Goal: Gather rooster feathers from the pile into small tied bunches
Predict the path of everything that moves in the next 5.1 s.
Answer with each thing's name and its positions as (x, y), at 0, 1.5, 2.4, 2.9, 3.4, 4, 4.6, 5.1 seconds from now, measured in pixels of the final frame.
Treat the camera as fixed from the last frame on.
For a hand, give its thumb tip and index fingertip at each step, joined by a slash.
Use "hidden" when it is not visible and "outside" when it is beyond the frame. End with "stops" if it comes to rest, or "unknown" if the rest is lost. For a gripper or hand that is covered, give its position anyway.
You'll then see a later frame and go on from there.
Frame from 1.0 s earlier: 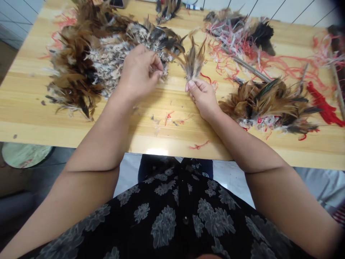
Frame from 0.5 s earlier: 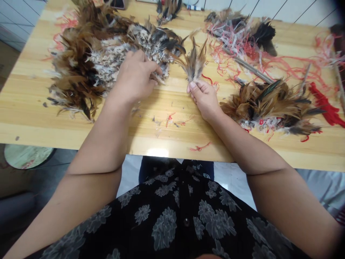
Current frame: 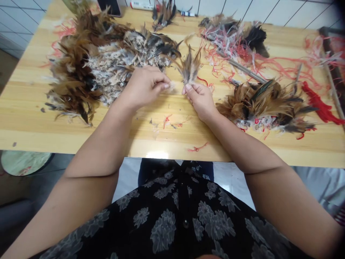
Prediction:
small bunch of brown rooster feathers: (189, 69) (182, 72) (192, 69) (185, 73) (184, 72) (185, 72) (190, 69) (184, 73)
single brown rooster feather: hidden hidden hidden (175, 74) (175, 71) (173, 70) (181, 69) (175, 72)
left hand: (170, 84)/(169, 88) (177, 89)/(174, 94) (177, 85)/(171, 85) (176, 91)/(174, 91) (175, 90)/(172, 89) (174, 84)/(169, 83) (175, 86)/(169, 86) (188, 88)/(179, 93)
right hand: (177, 78)/(181, 95) (166, 89)/(177, 100) (178, 74)/(184, 91) (171, 82)/(177, 96) (168, 87)/(175, 97) (171, 85)/(183, 97) (176, 77)/(185, 93) (169, 88)/(181, 100)

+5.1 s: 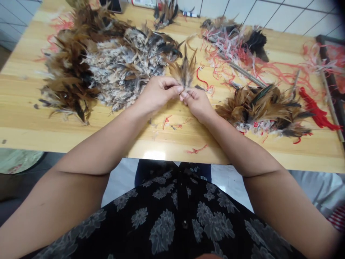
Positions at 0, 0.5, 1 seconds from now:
left hand: (189, 89)/(180, 94) (196, 86)/(179, 91) (166, 64)/(149, 67)
right hand: (169, 88)/(181, 101) (168, 88)/(183, 100) (174, 82)/(185, 97)

